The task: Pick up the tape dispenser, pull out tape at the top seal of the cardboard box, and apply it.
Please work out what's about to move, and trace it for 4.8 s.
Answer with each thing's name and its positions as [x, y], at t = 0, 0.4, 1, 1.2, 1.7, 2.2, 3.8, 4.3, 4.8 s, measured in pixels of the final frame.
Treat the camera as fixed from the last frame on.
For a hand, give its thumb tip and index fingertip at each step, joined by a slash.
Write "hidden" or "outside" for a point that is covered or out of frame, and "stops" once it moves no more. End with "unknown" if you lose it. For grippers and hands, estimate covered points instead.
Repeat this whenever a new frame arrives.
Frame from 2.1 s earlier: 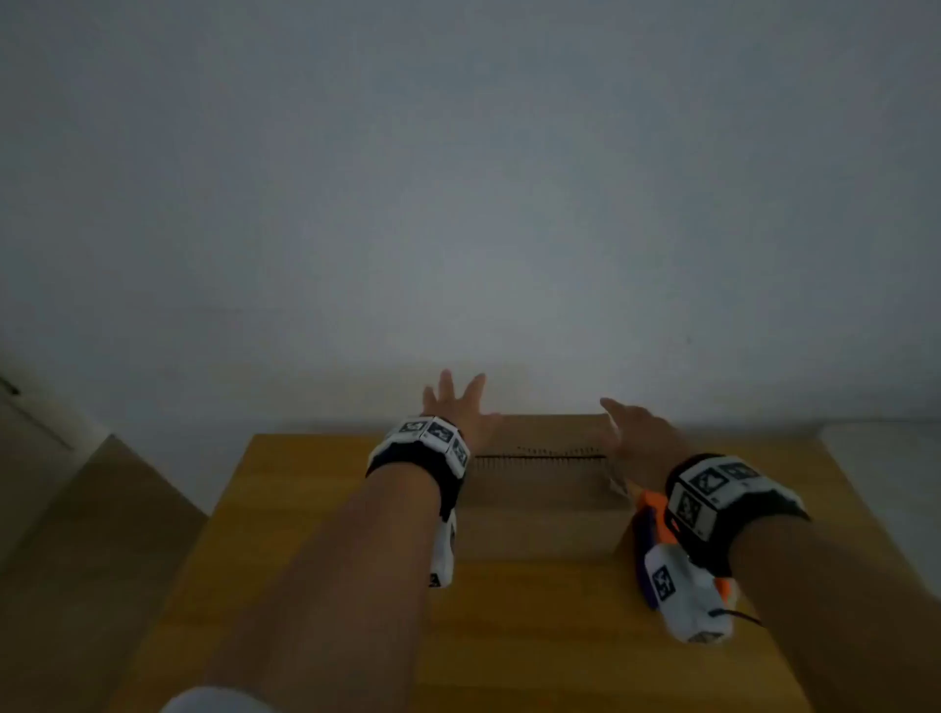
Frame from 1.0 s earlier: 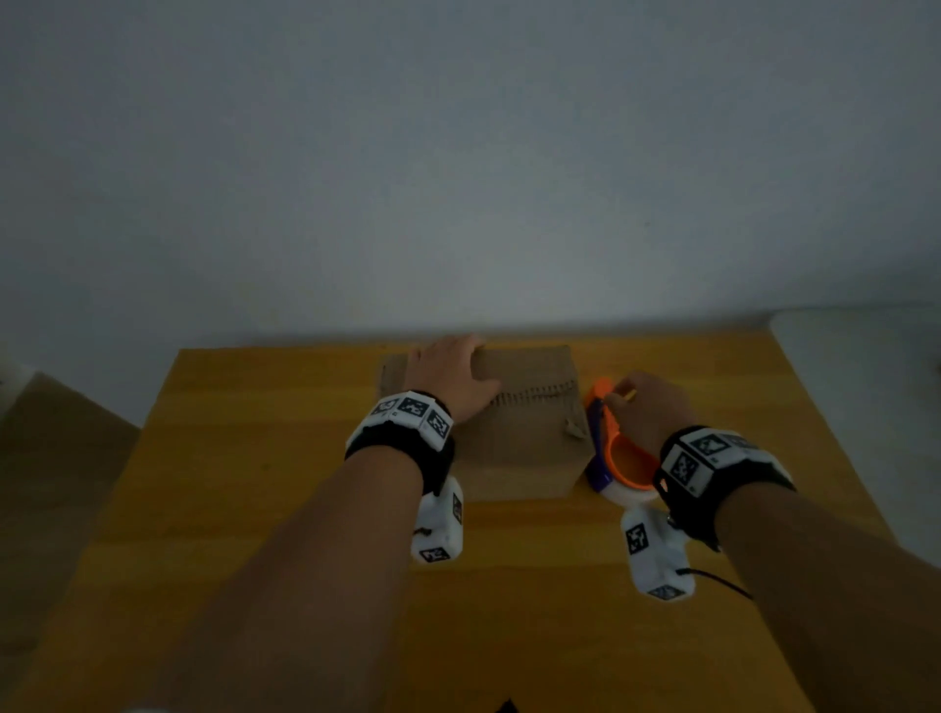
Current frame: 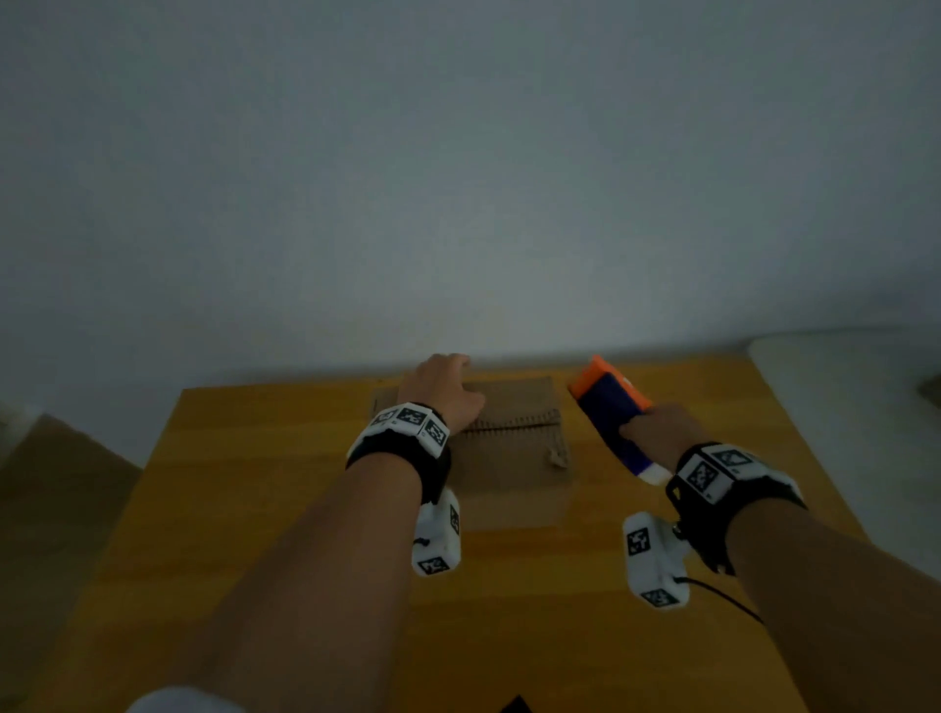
purple and orange tape dispenser: [617, 418] [565, 337] [477, 374] [453, 385] [353, 387] [317, 457] [332, 431] [362, 428] [392, 421]
left hand: [481, 392]/[467, 356] [476, 264]/[499, 284] [438, 289]/[443, 305] [422, 321]/[427, 317] [361, 360]/[354, 363] [331, 444]/[332, 450] [392, 427]/[386, 452] [388, 421]/[384, 420] [376, 413]/[376, 413]
right hand: [625, 430]/[635, 438] [625, 355]/[608, 354] [580, 367]/[558, 360] [528, 371]/[533, 366] [451, 388]/[451, 330] [449, 422]/[412, 381] [454, 426]/[428, 386] [460, 426]/[440, 388] [472, 419]/[427, 373]

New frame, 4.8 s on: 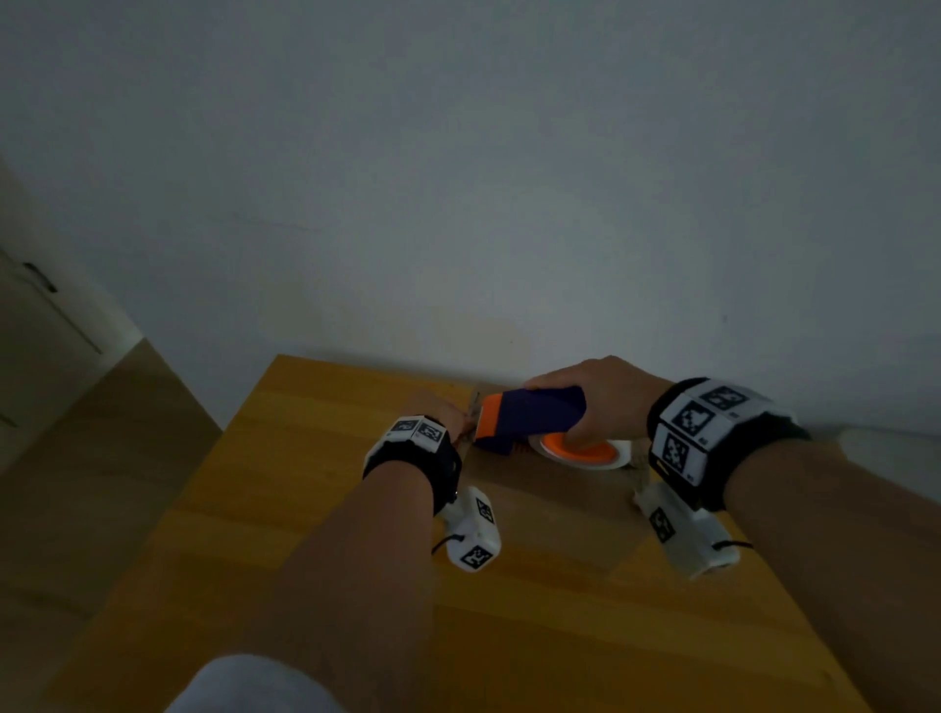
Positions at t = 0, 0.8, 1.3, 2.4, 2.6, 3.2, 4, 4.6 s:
brown cardboard box: [547, 485] [554, 482] [559, 485] [496, 461] [497, 461] [492, 463] [495, 461] [507, 466]
purple and orange tape dispenser: [547, 420] [611, 439] [615, 442] [540, 421] [551, 420] [566, 430] [617, 449] [622, 446]
left hand: [458, 412]/[455, 413] [472, 416]/[462, 444] [542, 434]/[487, 418] [470, 400]/[461, 363] [472, 402]/[460, 363] [470, 405]/[458, 365] [536, 429]/[504, 373] [513, 496]/[539, 394]
right hand: [562, 438]/[523, 386] [617, 448]/[577, 399] [623, 453]/[579, 402] [546, 432]/[513, 381] [562, 431]/[521, 381] [580, 441]/[536, 389] [623, 458]/[583, 408] [636, 457]/[592, 405]

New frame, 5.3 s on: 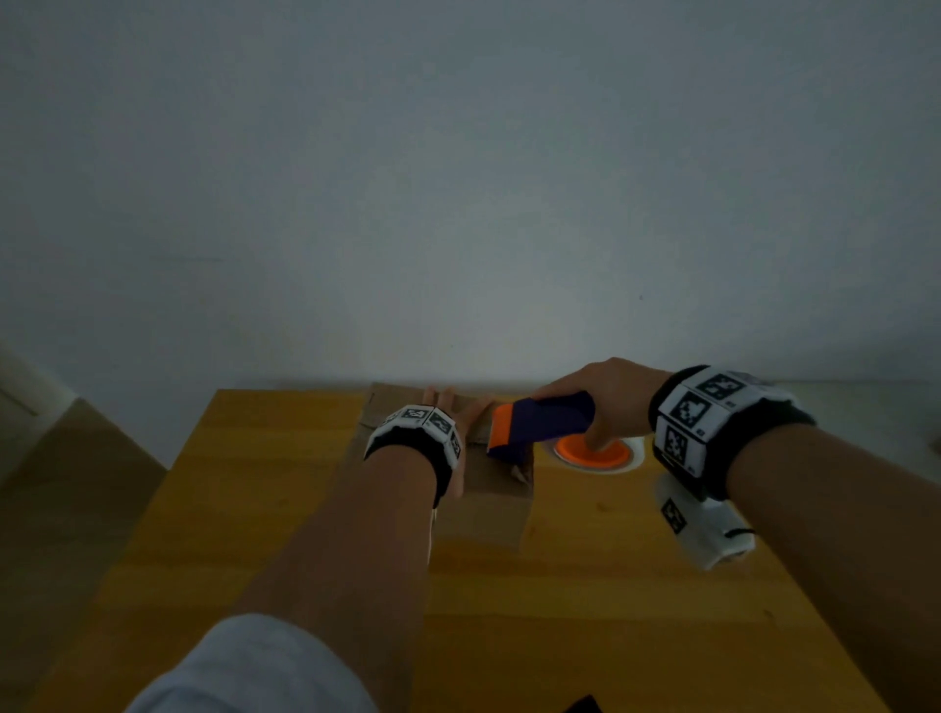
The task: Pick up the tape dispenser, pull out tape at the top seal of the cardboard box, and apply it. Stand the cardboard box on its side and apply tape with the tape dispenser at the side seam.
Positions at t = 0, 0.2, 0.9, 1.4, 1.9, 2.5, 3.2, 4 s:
brown cardboard box: [444, 465] [443, 465] [442, 465] [441, 464] [444, 464] [437, 459] [489, 412] [463, 420]
purple and orange tape dispenser: [559, 426] [569, 427] [610, 447] [598, 452] [595, 452] [601, 459] [552, 351] [474, 331]
left hand: [441, 496]/[483, 394] [443, 499]/[483, 397] [439, 490]/[483, 401] [515, 448]/[467, 393] [436, 435]/[430, 382] [501, 505]/[534, 409] [484, 423]/[474, 330] [434, 401]/[429, 343]
right hand: [582, 440]/[534, 392] [597, 440]/[542, 388] [634, 457]/[575, 416] [615, 467]/[564, 420] [616, 463]/[564, 417] [622, 482]/[595, 431] [573, 361]/[566, 331] [497, 327]/[446, 307]

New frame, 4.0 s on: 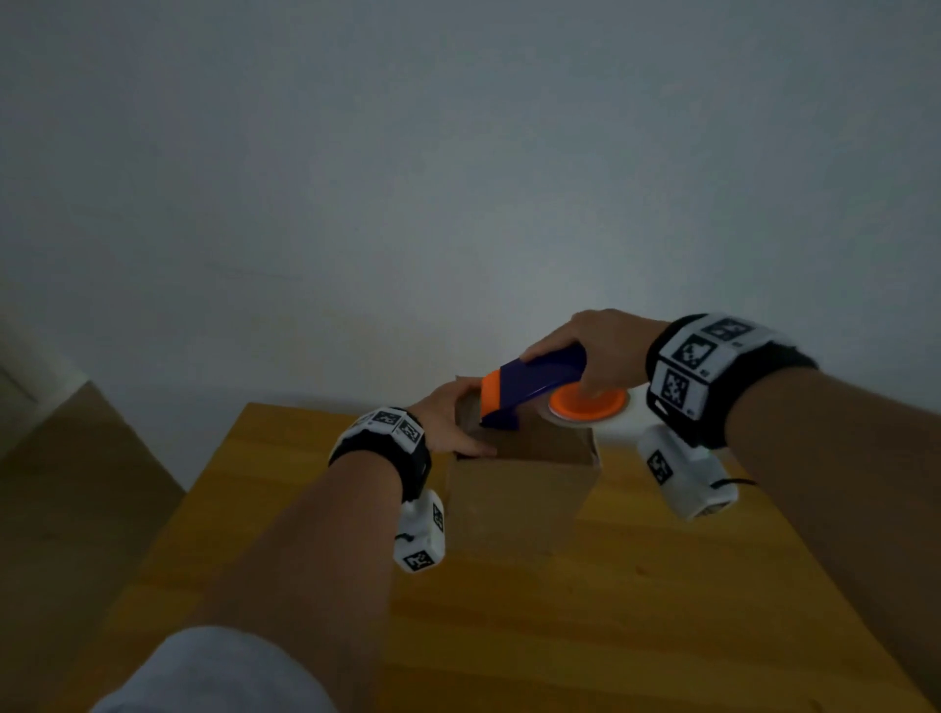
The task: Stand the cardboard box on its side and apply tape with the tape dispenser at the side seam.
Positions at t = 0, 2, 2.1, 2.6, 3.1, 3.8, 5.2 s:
brown cardboard box: [520, 469] [535, 479] [539, 477] [544, 474] [552, 472] [554, 477] [555, 484]
purple and orange tape dispenser: [550, 382] [526, 424] [530, 415] [596, 356] [607, 381] stops
left hand: [495, 446]/[488, 384] [526, 441]/[478, 402] [527, 441]/[479, 401] [522, 436]/[473, 395] [518, 394]/[491, 399] [501, 458]/[493, 406] [515, 422]/[504, 438]
right hand: [577, 381]/[522, 353] [531, 386]/[523, 387] [547, 391]/[543, 393] [589, 338]/[593, 331] [602, 389]/[607, 348] [611, 400]/[620, 412] [609, 399]/[616, 404]

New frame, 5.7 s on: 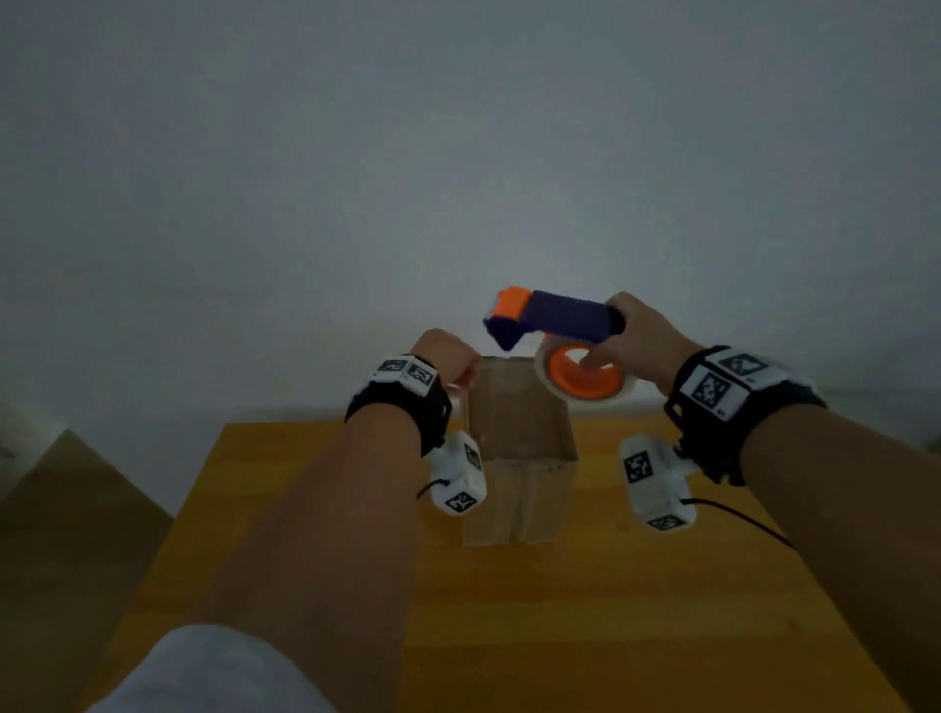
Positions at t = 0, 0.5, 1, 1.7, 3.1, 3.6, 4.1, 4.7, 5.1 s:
purple and orange tape dispenser: [565, 334] [596, 324] [582, 356] [632, 430] [606, 442] [608, 443] [604, 445] [600, 445] [608, 447]
left hand: [473, 357]/[482, 368] [516, 298]/[524, 314] [506, 364]/[509, 366] [475, 439]/[474, 459] [489, 454]/[481, 463] [486, 462]/[473, 458] [489, 450]/[499, 448] [503, 461]/[500, 452] [506, 471]/[495, 448]
right hand: [578, 364]/[593, 329] [626, 362]/[629, 318] [617, 388]/[614, 344] [667, 455]/[670, 412] [660, 458]/[644, 415] [665, 459]/[647, 415] [660, 457]/[637, 413] [655, 462]/[638, 420] [672, 469]/[655, 426]

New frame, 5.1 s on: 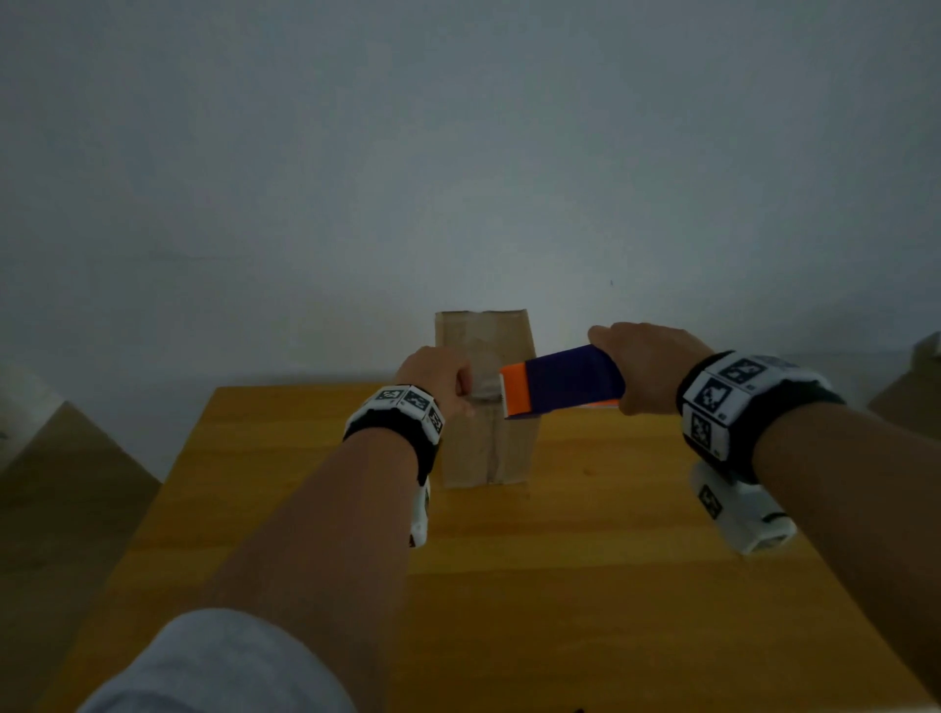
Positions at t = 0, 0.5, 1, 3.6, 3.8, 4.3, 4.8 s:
purple and orange tape dispenser: [563, 382] [575, 387] [610, 384] [602, 363] [602, 373] [635, 384] [666, 394]
right hand: [618, 399]/[604, 361] [633, 405]/[620, 370] [667, 407]/[653, 369] [638, 365]/[626, 321] [638, 394]/[566, 333] unknown

